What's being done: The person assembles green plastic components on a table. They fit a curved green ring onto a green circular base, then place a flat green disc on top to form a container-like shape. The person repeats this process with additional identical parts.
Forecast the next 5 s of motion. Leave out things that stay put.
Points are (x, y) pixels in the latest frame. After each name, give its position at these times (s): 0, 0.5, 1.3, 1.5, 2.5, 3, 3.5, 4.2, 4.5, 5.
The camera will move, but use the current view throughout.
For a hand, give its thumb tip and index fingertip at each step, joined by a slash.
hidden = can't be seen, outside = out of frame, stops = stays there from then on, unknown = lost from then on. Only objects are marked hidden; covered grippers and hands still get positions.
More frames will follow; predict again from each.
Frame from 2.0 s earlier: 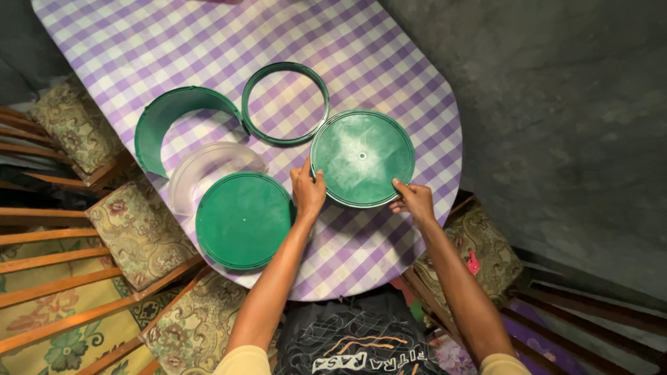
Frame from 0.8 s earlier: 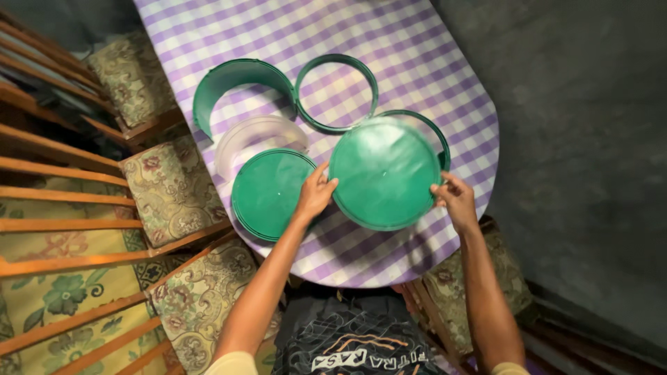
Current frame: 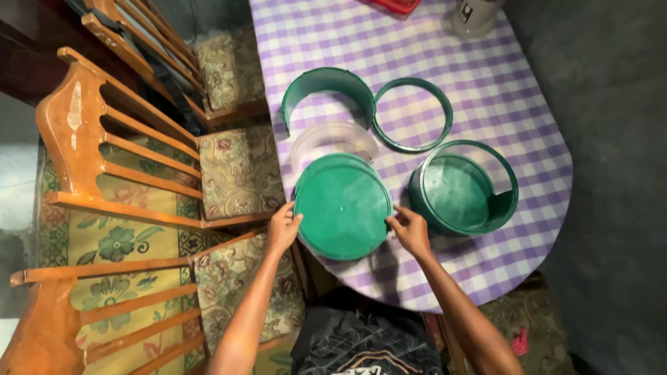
green plastic ring: (469, 187) (469, 187) (469, 187) (469, 187) (468, 192) (464, 181) (457, 198) (479, 217) (487, 219) (487, 198)
green round base with curved wall: (460, 191) (460, 191) (460, 191) (460, 191) (461, 197) (457, 186) (452, 204) (470, 222) (478, 224) (479, 202)
left hand: (301, 216)/(294, 204) (302, 205)/(295, 192) (303, 207)/(297, 198) (305, 203)/(300, 194) (335, 192)/(328, 173) (385, 190)/(386, 181) (425, 193)/(417, 174) (435, 224)/(427, 217) (446, 237)/(436, 231) (432, 217)/(428, 200)
right hand: (388, 219)/(392, 205) (380, 207)/(386, 192) (384, 194)/(386, 180) (385, 194)/(389, 180) (420, 186)/(439, 175) (435, 217)/(432, 204) (478, 253)/(461, 243) (443, 204)/(451, 196) (436, 204)/(448, 197) (441, 219)/(445, 204)

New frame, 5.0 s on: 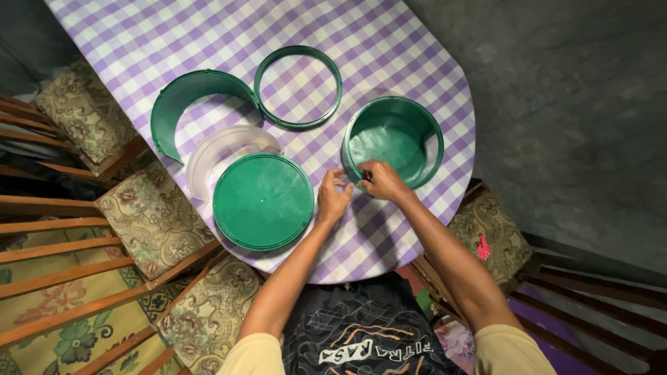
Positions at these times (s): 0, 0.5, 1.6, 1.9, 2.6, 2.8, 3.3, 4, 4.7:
green plastic ring: (395, 143) (393, 143) (397, 145) (394, 146) (395, 146) (394, 146) (396, 146) (397, 153) (370, 140)
green round base with curved wall: (391, 149) (389, 148) (392, 150) (390, 150) (391, 151) (389, 151) (392, 152) (393, 158) (367, 147)
left hand: (352, 186)/(342, 170) (358, 187)/(342, 160) (366, 189)/(344, 156) (362, 190)/(338, 160) (359, 176)/(343, 161) (361, 175)/(342, 162) (364, 176)/(344, 160) (363, 197)/(349, 170) (341, 186)/(317, 156)
right hand: (359, 185)/(358, 168) (364, 186)/(360, 172) (368, 190)/(374, 183) (355, 181)/(357, 168) (354, 176)/(355, 171) (353, 175)/(356, 171) (351, 171)/(358, 174) (343, 166)/(352, 160) (364, 195)/(354, 181)

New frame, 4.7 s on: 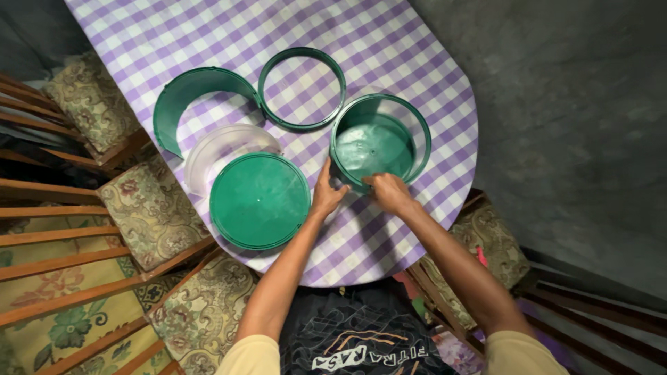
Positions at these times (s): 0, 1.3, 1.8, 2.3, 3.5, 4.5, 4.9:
translucent curved plastic panel: (362, 106) (383, 105) (389, 103) (394, 103) (366, 102) (373, 109) (373, 110)
left hand: (350, 186)/(328, 156) (359, 184)/(333, 152) (364, 185)/(334, 153) (356, 175)/(336, 162) (341, 177)/(332, 155) (363, 187)/(334, 156) (366, 188)/(337, 157)
right hand: (373, 196)/(363, 182) (350, 179)/(351, 165) (350, 177)/(352, 166) (348, 176)/(355, 171) (390, 185)/(374, 175) (353, 183)/(356, 173) (353, 183)/(356, 174)

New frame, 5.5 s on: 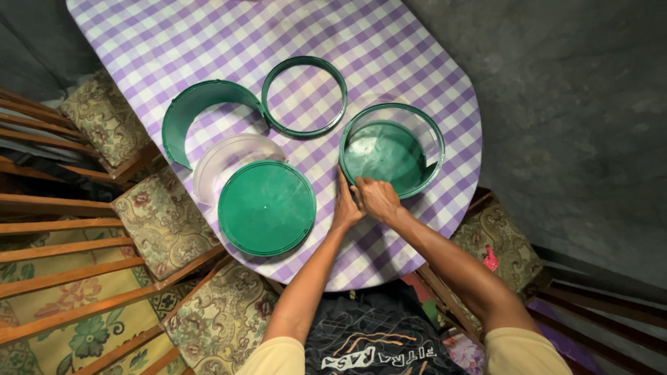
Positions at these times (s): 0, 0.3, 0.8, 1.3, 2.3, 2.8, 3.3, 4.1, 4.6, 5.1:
green plastic ring: (392, 151) (392, 152) (391, 149) (392, 151) (386, 140) (387, 138) (391, 138) (390, 142) (356, 116) (313, 92)
green round base with curved wall: (386, 159) (387, 159) (386, 157) (389, 158) (383, 147) (382, 147) (385, 147) (384, 143) (382, 149) (382, 149)
translucent curved plastic panel: (372, 117) (372, 117) (371, 114) (370, 117) (361, 108) (361, 107) (363, 108) (358, 107) stops
left hand: (372, 199)/(336, 167) (370, 193)/(336, 166) (370, 199)/(337, 169) (334, 193)/(326, 168) (361, 189)/(340, 156) (365, 190)/(334, 162) (366, 188)/(338, 162) (357, 180)/(339, 160) (319, 152)/(315, 144) (290, 133)/(287, 127)
right hand: (353, 189)/(362, 187) (353, 189)/(362, 188) (350, 186)/(359, 184) (342, 173)/(350, 166) (359, 186)/(355, 168) (355, 181)/(352, 168) (358, 181)/(357, 169) (355, 175)/(361, 173) (344, 175)/(340, 165) (356, 112)/(367, 97)

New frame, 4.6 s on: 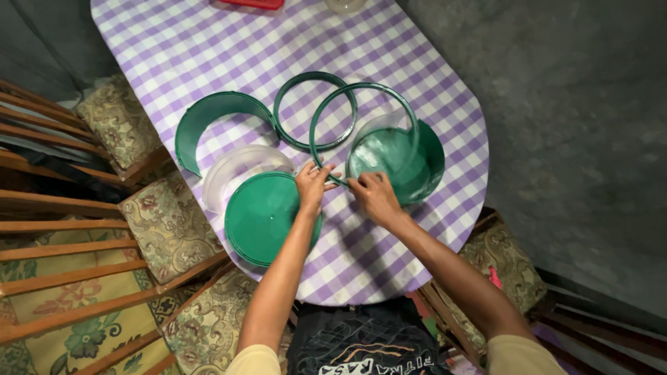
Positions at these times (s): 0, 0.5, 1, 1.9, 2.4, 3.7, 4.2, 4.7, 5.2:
green plastic ring: (365, 133) (324, 109) (312, 103) (301, 108) (305, 107) (316, 105) stops
translucent curved plastic panel: (370, 127) (370, 127) hidden hidden hidden (351, 118) (298, 113) (226, 165) (226, 167)
left hand: (327, 167)/(323, 159) (299, 147)/(296, 141) (299, 137)/(293, 140) (300, 143)/(271, 143) (303, 144)/(275, 139) (338, 154)/(340, 151) (274, 159)/(276, 154) (195, 186)/(194, 178) (207, 214)/(200, 206)
right hand: (351, 190)/(347, 180) (364, 129)/(375, 115) (350, 105)/(356, 97) (337, 107)/(344, 105) (341, 112)/(341, 102) (338, 161)/(341, 162) (284, 194)/(280, 170) (273, 152)/(274, 143) (285, 167)/(288, 163)

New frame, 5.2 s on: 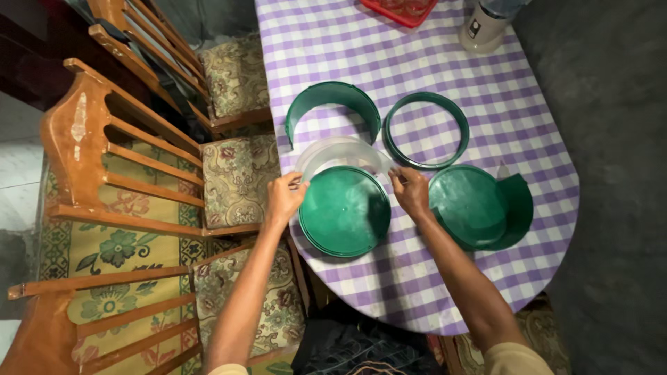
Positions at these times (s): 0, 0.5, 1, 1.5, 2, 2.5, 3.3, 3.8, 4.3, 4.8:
green round base with curved wall: (477, 207) (477, 207) (477, 207) (477, 207) (477, 207) (477, 207) (474, 205) (457, 214) (458, 234) (461, 246)
left hand: (306, 183)/(302, 174) (303, 183)/(301, 173) (301, 178)/(298, 175) (305, 181)/(297, 160) (305, 173)/(300, 164) (300, 177)/(290, 159) (377, 181)/(378, 172) (416, 206)/(418, 195) (413, 224)/(421, 208) (415, 245)/(418, 220)
right hand: (390, 172)/(394, 170) (387, 168)/(388, 163) (383, 169)/(387, 155) (381, 169)/(379, 150) (381, 167)/(382, 157) (382, 170)/(386, 154) (439, 219)/(442, 209) (453, 252)/(448, 251) (468, 275)/(462, 265) (467, 210)/(466, 188)

